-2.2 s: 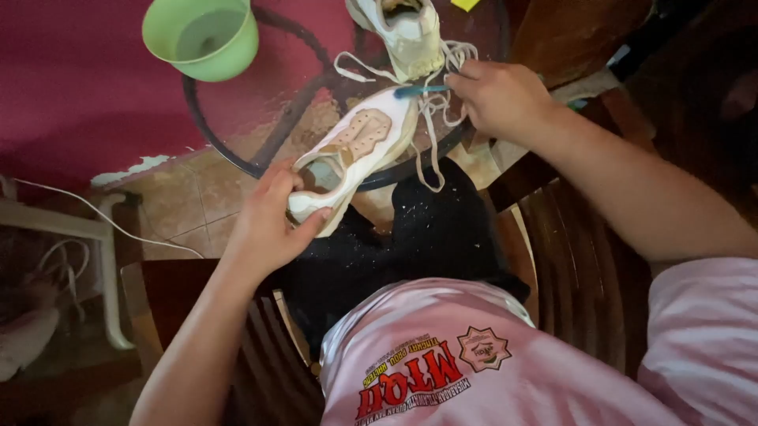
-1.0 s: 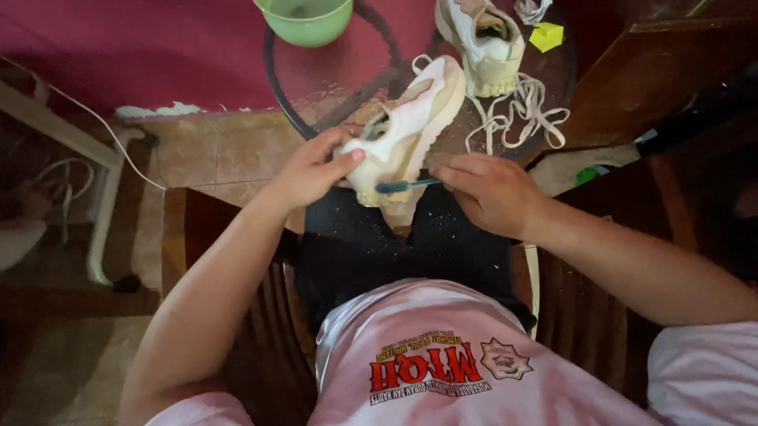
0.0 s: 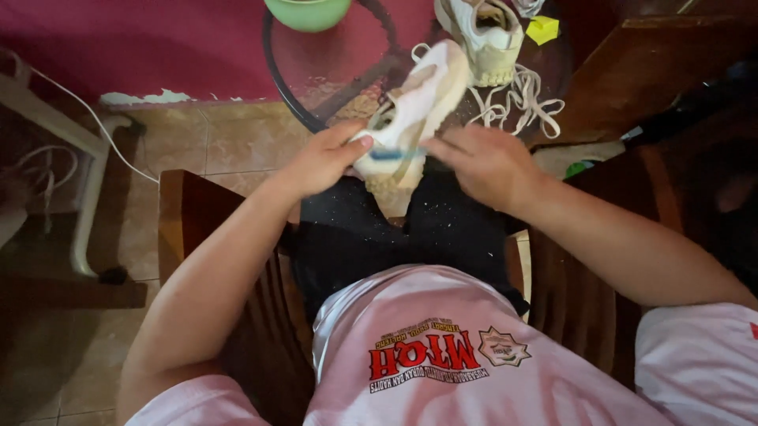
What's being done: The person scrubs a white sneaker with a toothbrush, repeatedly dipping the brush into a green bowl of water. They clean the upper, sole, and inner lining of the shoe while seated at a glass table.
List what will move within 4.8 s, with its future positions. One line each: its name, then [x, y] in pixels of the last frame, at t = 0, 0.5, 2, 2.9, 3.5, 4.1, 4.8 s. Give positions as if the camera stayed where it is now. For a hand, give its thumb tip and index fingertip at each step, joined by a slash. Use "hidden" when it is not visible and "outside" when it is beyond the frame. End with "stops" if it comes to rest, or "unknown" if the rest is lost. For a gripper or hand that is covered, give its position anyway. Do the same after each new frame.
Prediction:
white and beige sneaker: [412, 112] [415, 118] [416, 117] [427, 120] [403, 115] [398, 126] [404, 126]
blue toothbrush: [399, 154] [400, 153] [408, 176] [433, 146] [462, 108] [436, 141] [436, 137]
left hand: [367, 137]/[369, 131] [369, 147]/[367, 145] [367, 150]/[358, 160] [371, 155]/[355, 163] [342, 122]/[344, 120] [354, 132]/[332, 119] [359, 140]/[339, 125]
right hand: [456, 152]/[423, 138] [455, 149]/[426, 137] [454, 177]/[434, 162] [473, 145]/[452, 133] [497, 128]/[487, 110] [478, 146]/[463, 132] [475, 137]/[465, 138]

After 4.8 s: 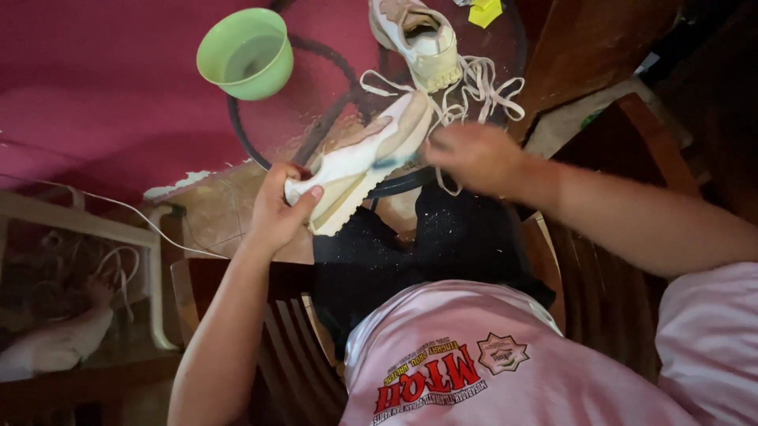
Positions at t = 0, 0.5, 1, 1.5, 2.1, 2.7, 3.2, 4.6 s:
white and beige sneaker: [362, 161] [359, 158] [356, 162] [350, 165] [355, 171] [340, 171] [339, 171] [356, 161]
blue toothbrush: [399, 159] [400, 142] [420, 117] [427, 121] [442, 93] [434, 116] [431, 117] [427, 171]
left hand: [323, 188]/[302, 180] [315, 184]/[298, 179] [313, 191]/[296, 186] [306, 193]/[289, 187] [308, 197]/[293, 188] [298, 197]/[279, 191] [297, 195]/[278, 188] [383, 190]/[369, 146]
right hand: [436, 147]/[428, 150] [445, 147]/[429, 139] [460, 128]/[452, 128] [465, 124]/[462, 126] [482, 102]/[468, 94] [465, 121]/[462, 117] [459, 124]/[460, 120] [459, 158]/[450, 157]

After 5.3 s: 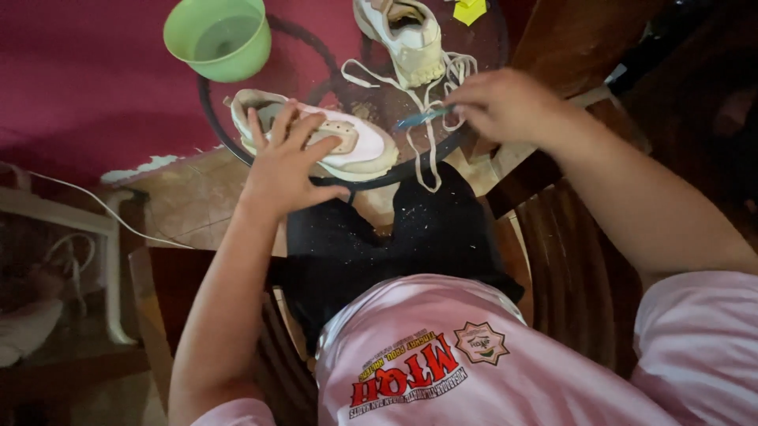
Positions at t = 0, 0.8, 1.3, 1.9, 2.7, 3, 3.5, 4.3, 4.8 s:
white and beige sneaker: [322, 137] [305, 122] [297, 119] [336, 127] [339, 121] [347, 125] [343, 124] [350, 121] [342, 123]
blue toothbrush: [424, 117] [428, 114] [369, 166] [376, 156] [363, 162] [384, 120] [390, 122] [358, 184] [398, 118]
left hand: [346, 193]/[338, 145] [358, 197]/[359, 169] [339, 189]/[277, 154] [347, 207]/[321, 171] [312, 196]/[302, 170] [313, 200]/[307, 174] [305, 198]/[301, 171] [315, 199]/[310, 173] [298, 196]/[295, 172]
right hand: [459, 113]/[441, 110] [458, 110]/[454, 102] [409, 168]/[394, 159] [420, 152]/[403, 149] [416, 157]/[390, 155] [429, 135]/[409, 124] [437, 126]/[417, 116] [416, 178]/[382, 167] [445, 131]/[429, 120]

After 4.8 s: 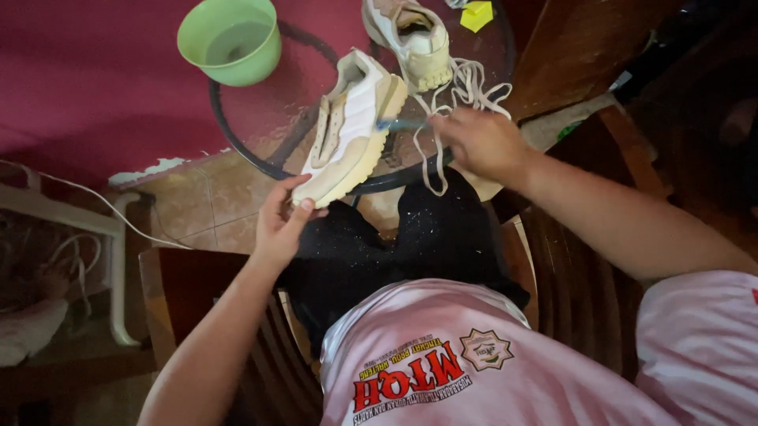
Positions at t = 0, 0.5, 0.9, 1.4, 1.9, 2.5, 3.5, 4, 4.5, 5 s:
white and beige sneaker: [351, 129] [348, 129] [346, 129] [358, 148] [352, 138] [348, 138] [348, 138] [352, 140] [361, 147] [366, 153]
blue toothbrush: [405, 124] [376, 164] [388, 169] [428, 139] [372, 183] [397, 119] [413, 101] [422, 90] [443, 67] [387, 142]
left hand: [307, 200]/[304, 177] [300, 198]/[301, 175] [290, 195]/[290, 171] [345, 221]/[307, 181] [323, 196]/[300, 174] [316, 191]/[307, 175] [312, 191]/[305, 174] [314, 192]/[306, 173] [341, 209]/[317, 178] [360, 222]/[325, 183]
right hand: [451, 137]/[435, 127] [427, 161]/[407, 146] [438, 172]/[419, 159] [466, 140]/[455, 137] [422, 179]/[392, 175] [435, 146]/[410, 124] [459, 129]/[432, 106] [470, 116]/[439, 98] [475, 95]/[454, 74] [439, 155]/[409, 142]

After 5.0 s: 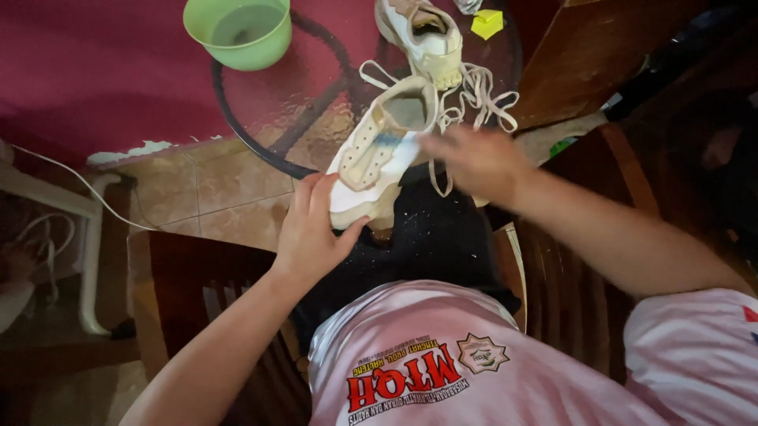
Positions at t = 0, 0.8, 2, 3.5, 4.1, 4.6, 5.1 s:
white and beige sneaker: [379, 149] [389, 159] [380, 151] [345, 138] [344, 148] [337, 141] [335, 136]
blue toothbrush: [400, 141] [409, 135] [437, 98] [399, 156] [388, 111] [363, 136] [345, 159]
left hand: [365, 219]/[335, 176] [375, 223]/[348, 186] [364, 221]/[324, 166] [321, 182]/[298, 172] [328, 183]/[323, 182] [285, 171]/[296, 170] [259, 159]/[272, 151]
right hand: [450, 158]/[422, 142] [438, 186]/[403, 169] [488, 123]/[467, 110] [443, 178]/[423, 160] [433, 150]/[413, 129] [415, 156]/[384, 138] [380, 195]/[370, 179]

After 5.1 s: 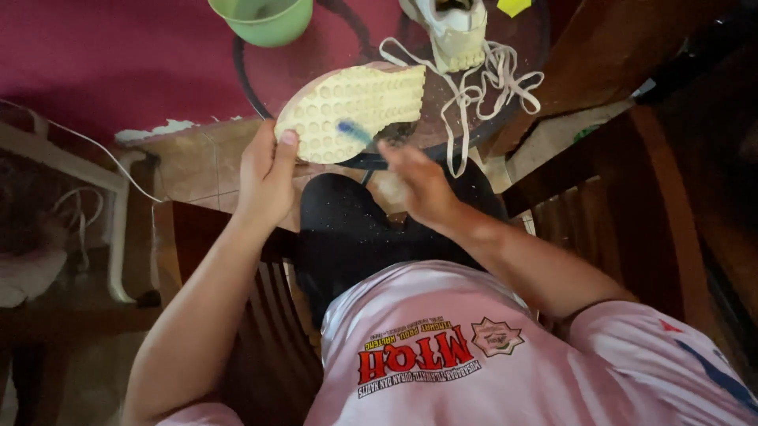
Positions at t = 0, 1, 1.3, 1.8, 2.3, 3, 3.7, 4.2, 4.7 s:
white and beige sneaker: [349, 110] [343, 101] [335, 102] [331, 111] [335, 109] [333, 107] [315, 99] [318, 98] [322, 100]
blue toothbrush: [360, 135] [377, 137] [398, 116] [388, 105] [352, 101] [417, 108] [419, 122] [425, 111] [404, 95]
left hand: [275, 131]/[288, 124] [274, 134]/[290, 135] [262, 131]/[279, 119] [243, 119]/[261, 103] [247, 121]/[268, 109] [243, 120]/[262, 106] [220, 119]/[239, 109] [223, 120]/[245, 107] [230, 120]/[251, 110]
right hand: [394, 172]/[384, 155] [402, 184]/[392, 155] [415, 163]/[411, 131] [417, 161]/[405, 122] [376, 159]/[366, 120] [423, 164]/[424, 128] [423, 163]/[423, 138] [432, 150]/[433, 121] [423, 134]/[415, 109]

